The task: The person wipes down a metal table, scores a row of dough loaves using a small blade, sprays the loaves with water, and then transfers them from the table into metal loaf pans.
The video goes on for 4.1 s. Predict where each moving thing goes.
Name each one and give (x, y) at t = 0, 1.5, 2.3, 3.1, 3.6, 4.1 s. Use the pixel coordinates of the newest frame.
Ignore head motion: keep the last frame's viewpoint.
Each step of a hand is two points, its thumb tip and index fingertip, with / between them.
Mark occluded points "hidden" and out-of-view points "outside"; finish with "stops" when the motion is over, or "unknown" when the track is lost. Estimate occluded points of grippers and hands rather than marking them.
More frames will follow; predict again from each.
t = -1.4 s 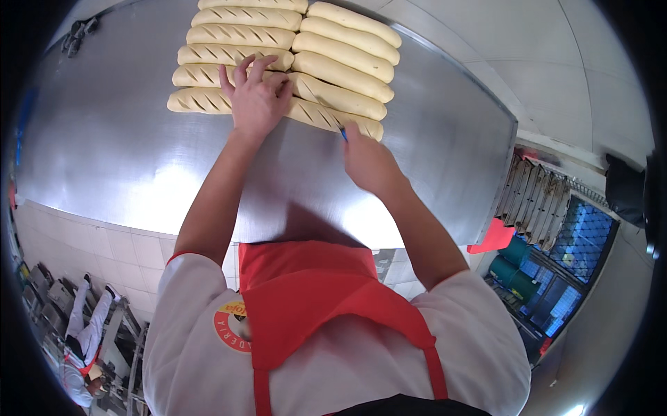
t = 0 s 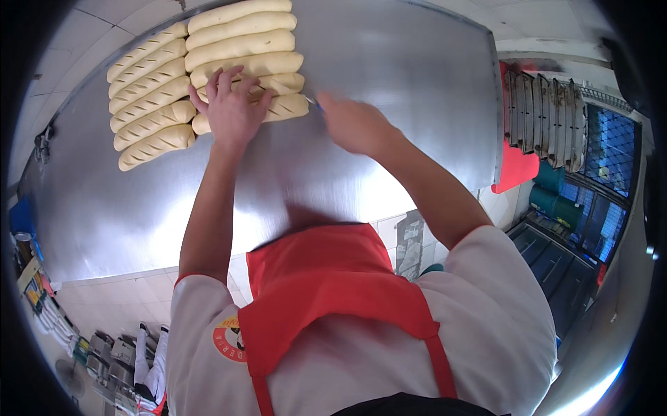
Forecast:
blue-handled knife: (318, 105) (276, 71) (228, 61) (271, 59) (307, 57) (246, 41)
left hand: (268, 93)/(255, 78) (247, 77)/(234, 63) (201, 65)/(193, 61) (230, 59)/(218, 49) (251, 55)/(239, 45) (205, 43)/(195, 39)
right hand: (329, 115)/(332, 108) (298, 88)/(298, 82) (247, 71)/(250, 66) (288, 70)/(286, 62) (316, 69)/(316, 62) (258, 51)/(262, 45)

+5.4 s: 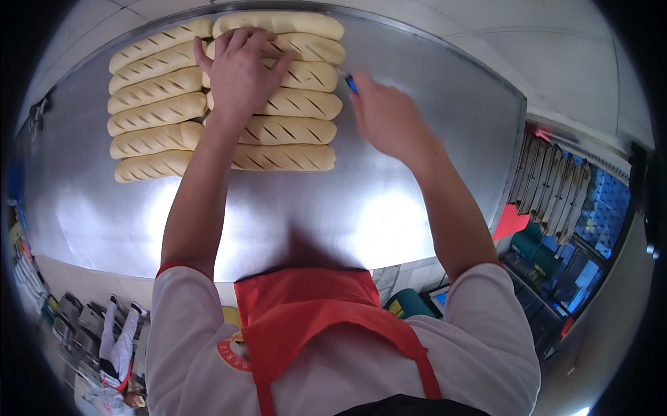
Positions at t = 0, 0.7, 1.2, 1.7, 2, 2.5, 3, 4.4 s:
blue-handled knife: (350, 83) (231, 31) (284, 35) (302, 20) (334, 17) (415, 227) (94, 290) hidden
left hand: (283, 53)/(272, 39) (222, 32)/(217, 28) (243, 31)/(234, 18) (279, 29)/(267, 14) (294, 26)/(284, 11) (276, 198)/(271, 175) (99, 256)/(101, 234) (83, 202)/(62, 196)
right hand: (346, 89)/(351, 81) (285, 53)/(285, 41) (323, 63)/(326, 53) (332, 44)/(334, 37) (353, 47)/(355, 40) (384, 208)/(386, 194) (164, 273)/(157, 256) (54, 261)/(32, 242)

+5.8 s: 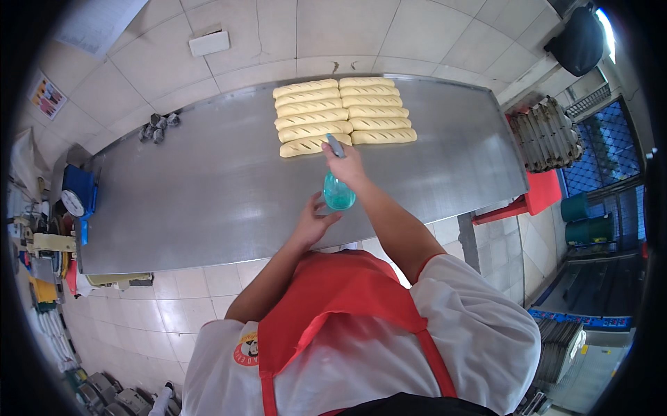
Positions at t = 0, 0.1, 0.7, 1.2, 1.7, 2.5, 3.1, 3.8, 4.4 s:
teal spray bottle: (338, 183) (326, 179) (381, 178) (296, 183) (377, 144) (326, 178) hidden outside hidden
left hand: (338, 214)/(320, 195) (323, 218)/(311, 203) (276, 250)/(277, 249) (263, 242)/(265, 240) (274, 246)/(275, 245) (344, 208)/(302, 183) unknown
right hand: (321, 146)/(327, 152) (312, 142)/(317, 148) (388, 136)/(385, 149) (283, 143)/(292, 158) (380, 105)/(379, 117) (315, 141)/(313, 129) (433, 211)/(439, 205) (483, 246)/(486, 242) (550, 252)/(549, 253)

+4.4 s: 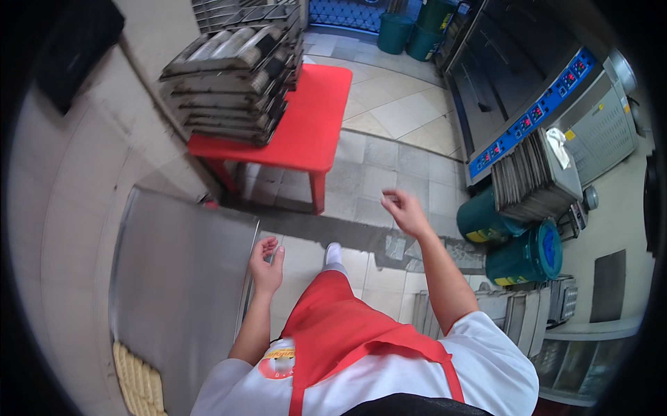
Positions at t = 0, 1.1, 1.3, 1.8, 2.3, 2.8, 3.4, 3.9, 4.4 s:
three-compartment metal loaf pan: hidden (258, 23) (262, 24) (258, 30) (281, 17) (359, 34) (372, 99) (275, 252) (158, 299)
stack of metal loaf pans: hidden (281, 43) (285, 41) (272, 42) (291, 30) (363, 47) (375, 112) (291, 251) (179, 302)
left hand: (281, 247)/(274, 238) (247, 40)/(248, 49) (244, 42)/(246, 52) (242, 36)/(242, 57) (266, 23)/(269, 38) (345, 38)/(347, 50) (365, 135)/(354, 135) (269, 318)/(267, 283) (148, 343)/(155, 314)
right hand: (385, 207)/(388, 200) (339, 21)/(337, 28) (296, 10)/(293, 21) unknown

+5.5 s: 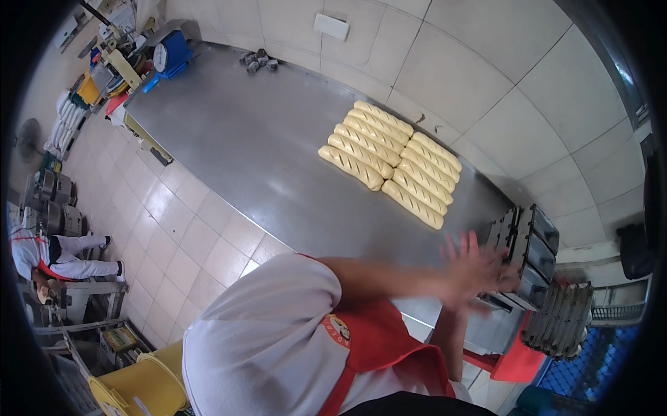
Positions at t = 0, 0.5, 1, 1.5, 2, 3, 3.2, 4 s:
dough loaf: (413, 205) (413, 205) (403, 198) (500, 210) (538, 227) (545, 233) stops
dough loaf: (350, 167) (350, 167) (350, 167) (350, 167) (350, 167) (346, 171) (348, 169) (540, 255)
left hand: (492, 292)/(507, 259) (423, 237)/(432, 231) (385, 176)/(381, 179) (484, 197)/(479, 175) (525, 218)/(527, 208) (331, 148)/(315, 151) (349, 163)/(332, 150) (527, 247)/(530, 236)
right hand: (507, 264)/(489, 233) (437, 261)/(446, 250) (411, 219)/(431, 211) (508, 230)/(515, 216) (545, 235)/(546, 226) (379, 211)/(391, 192) (359, 188)/(378, 176) (544, 265)/(548, 250)

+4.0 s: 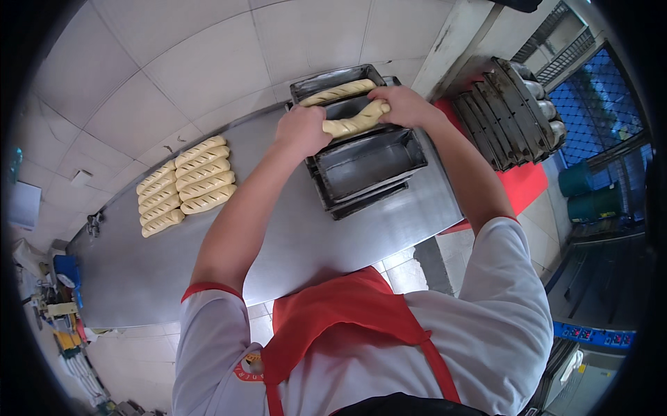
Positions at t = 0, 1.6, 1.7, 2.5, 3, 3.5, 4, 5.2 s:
dough loaf: (338, 93) (338, 93) (338, 93) (338, 93) (369, 88) (438, 123) (402, 128) hidden
dough loaf: (354, 122) (355, 126) (355, 126) (355, 126) (385, 129) (446, 156) (412, 160) hidden
dough loaf: (208, 200) (310, 160) (345, 154) (373, 164) (403, 171) (463, 188) (437, 185) (437, 185)
three-compartment metal loaf pan: (356, 131) (356, 131) (356, 131) (356, 131) (388, 130) (453, 153) (408, 159) (348, 163)
left hand: (322, 136)/(318, 121) (281, 179)/(266, 156) (304, 174)/(289, 151) (323, 140)/(300, 132) (366, 136)/(345, 134) (458, 164)/(420, 153) (428, 212)/(397, 188) (149, 230)/(151, 225)
right hand: (382, 119)/(371, 100) (361, 157)/(357, 128) (378, 155)/(373, 128) (411, 105)/(407, 105) (449, 108)/(422, 113) (484, 148)/(475, 145) (444, 145)/(438, 140) (186, 226)/(194, 204)

